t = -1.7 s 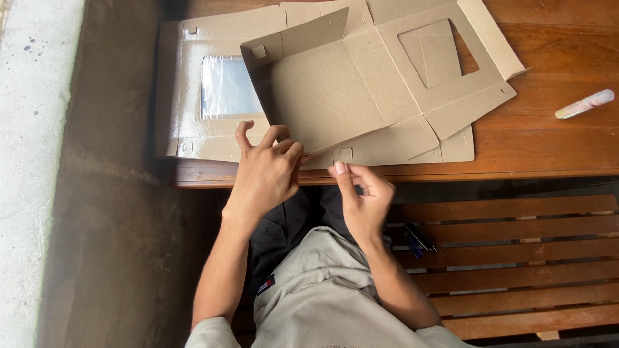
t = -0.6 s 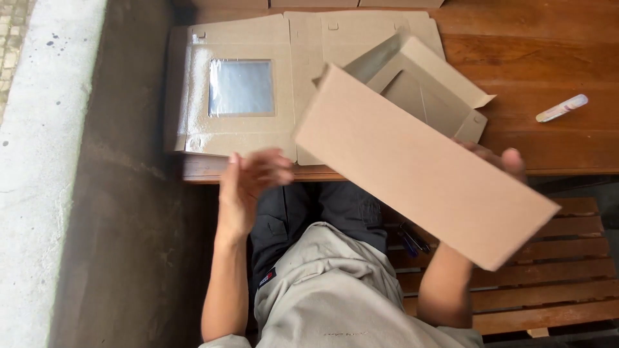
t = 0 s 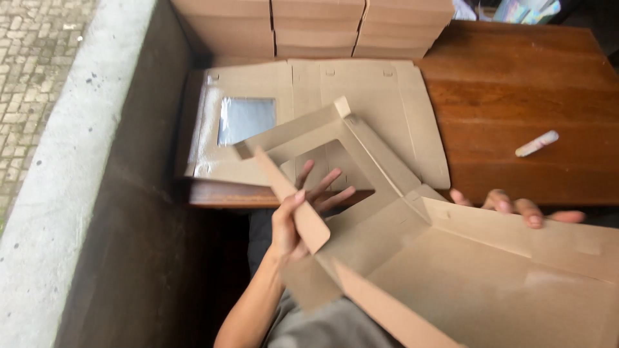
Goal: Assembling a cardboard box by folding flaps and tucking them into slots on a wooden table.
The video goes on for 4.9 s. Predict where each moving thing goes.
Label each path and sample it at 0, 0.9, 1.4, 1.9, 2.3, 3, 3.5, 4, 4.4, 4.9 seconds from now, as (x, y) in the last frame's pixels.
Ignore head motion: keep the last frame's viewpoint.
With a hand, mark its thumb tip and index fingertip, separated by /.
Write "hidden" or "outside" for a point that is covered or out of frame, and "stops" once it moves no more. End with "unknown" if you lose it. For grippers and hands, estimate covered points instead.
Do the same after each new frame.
brown cardboard box with windowed lid: (387, 237) (251, 126) (229, 122) (238, 123) (243, 123) (244, 135) (256, 133) (257, 126) (283, 123) (294, 127)
left hand: (301, 191)/(313, 161) (173, 167)/(113, 150) (168, 142)/(82, 173) (252, 216)/(265, 197) (249, 184)/(253, 175) (244, 172)/(243, 166) (283, 176)/(301, 162) (289, 177)/(290, 157) (309, 180)/(319, 167) (335, 188)/(339, 170)
right hand: (405, 143)/(395, 121) (406, 127)/(409, 97) (298, 168)/(303, 136) (316, 160)/(314, 160) (315, 163)/(310, 156) (318, 164)/(322, 166) (298, 176)/(306, 162) (304, 167)/(299, 159) (329, 165)/(337, 153) (344, 166)/(347, 165)

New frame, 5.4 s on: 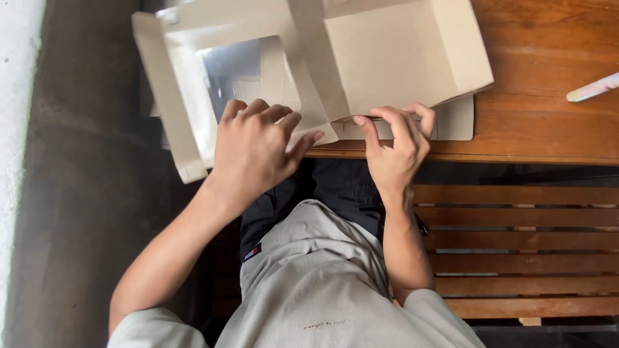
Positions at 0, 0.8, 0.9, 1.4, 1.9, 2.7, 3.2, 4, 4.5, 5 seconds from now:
brown cardboard box with windowed lid: (319, 68) (331, 53) (331, 48) (334, 50) (338, 46) (336, 51) (335, 49) (338, 56) (333, 51) (328, 63)
left hand: (313, 130)/(292, 120) (363, 98)/(354, 106) (371, 99)/(370, 99) (426, 101)/(410, 78) (428, 99)/(408, 80) (429, 100)/(405, 81) (427, 104)/(404, 81) (459, 104)/(415, 102) (443, 114)/(406, 98) (393, 133)/(386, 140)
right hand: (358, 112)/(371, 113) (398, 126)/(413, 105) (400, 130)/(406, 110) (403, 130)/(408, 111) (414, 116)/(409, 125) (411, 109)/(405, 120) (408, 106)/(402, 115) (405, 112)/(401, 110) (401, 113)/(397, 107) (459, 126)/(526, 90)

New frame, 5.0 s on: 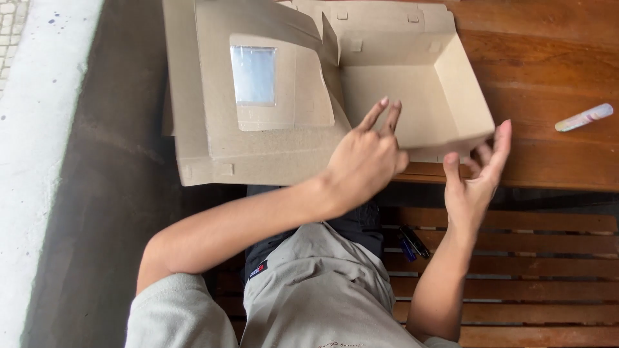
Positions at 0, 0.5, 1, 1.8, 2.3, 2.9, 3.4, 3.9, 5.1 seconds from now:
brown cardboard box with windowed lid: (334, 97) (352, 121) (359, 133) (355, 114) (353, 101) (348, 102) (345, 104) (333, 98) (337, 102)
left hand: (392, 160)/(385, 165) (304, 157)/(311, 156) (281, 131)/(287, 131) unknown
right hand: (451, 154)/(509, 124) (468, 174)/(467, 140) (431, 174)/(419, 124) (425, 151)/(405, 142) (401, 146)/(382, 147) (354, 191)/(342, 160) (361, 135)/(358, 139) (316, 145)/(321, 107) (313, 172)/(308, 176)

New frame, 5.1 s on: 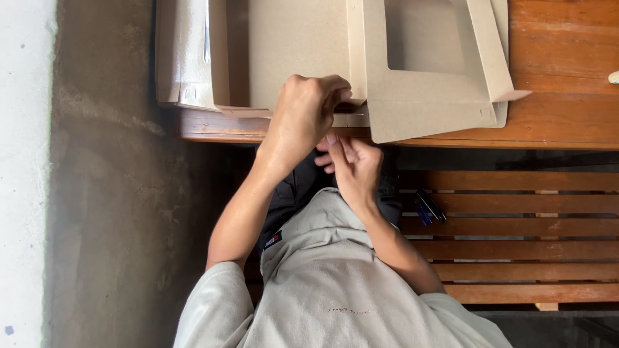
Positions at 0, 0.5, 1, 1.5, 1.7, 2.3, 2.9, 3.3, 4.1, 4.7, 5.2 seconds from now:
brown cardboard box with windowed lid: (358, 53) (347, 54) (350, 53) (350, 53) (351, 54) (344, 53) (342, 55) (342, 58) (340, 47) (345, 46) (363, 75)
left hand: (337, 97)/(343, 102) (325, 106)/(338, 111) (334, 104)/(347, 108) (337, 99)/(349, 103) (339, 99)/(352, 104) (338, 104)/(346, 104) (337, 109)/(345, 114) (330, 123)/(339, 110) (308, 106)/(290, 65) (186, 71)/(209, 44) (284, 181)/(277, 109)
right hand: (330, 139)/(325, 143) (344, 122)/(348, 134) (343, 115)/(345, 123) (342, 109)/(346, 120) (344, 107)/(349, 120) (352, 106)/(343, 117) (349, 107)/(341, 118) (350, 100)/(342, 114) (398, 116)/(413, 89) (424, 109)/(458, 58) outside

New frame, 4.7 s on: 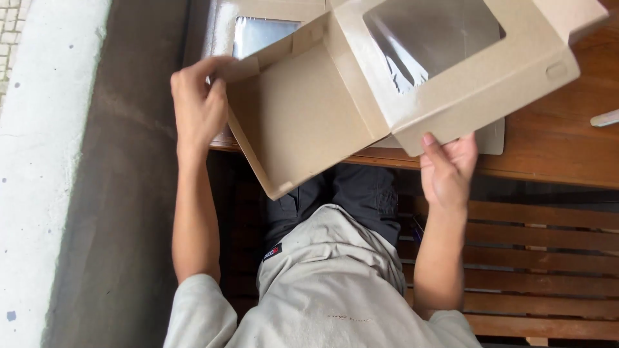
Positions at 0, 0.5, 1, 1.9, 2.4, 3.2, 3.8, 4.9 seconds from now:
brown cardboard box with windowed lid: (360, 77) (376, 103) (337, 57) (394, 58) (395, 63) (417, 55) (394, 60) (382, 57)
left hand: (215, 86)/(238, 64) (297, 192)/(293, 127) (369, 143)/(312, 116) (248, 126)/(253, 119) (270, 100)/(276, 108) (342, 144)/(358, 127) (278, 122)/(313, 126) (283, 109)/(309, 111)
right hand: (426, 137)/(458, 96) (501, 23)/outside (363, 107)/outside (462, 100)/(457, 82) (326, 113)/(323, 121) (363, 127)/(354, 126) (319, 156)/(321, 161) (319, 117)/(325, 133)

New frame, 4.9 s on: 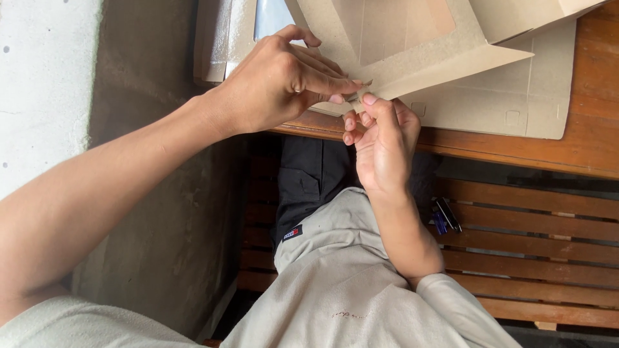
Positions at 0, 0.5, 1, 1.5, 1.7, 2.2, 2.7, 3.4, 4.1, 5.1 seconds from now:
brown cardboard box with windowed lid: (459, 27) (454, 29) (457, 3) outside outside outside outside (495, 58) (444, 39) outside
left hand: (324, 86)/(358, 91) (337, 109)/(356, 101) (353, 127)/(364, 100) (347, 119)/(363, 99) (347, 104)/(364, 102) (355, 114)/(357, 88) (340, 121)/(363, 103) (330, 34)/(352, 17) (316, 171)/(396, 165) (347, 82)/(338, 68)
right hand: (366, 99)/(372, 119) (355, 108)/(365, 135) (361, 106)/(363, 130) (364, 105)/(354, 116) (365, 106)/(358, 123) (360, 103)/(352, 112) (360, 99)/(350, 108) (488, 195)/(490, 169) (614, 84)/(618, 33) (467, 123)/(465, 121)

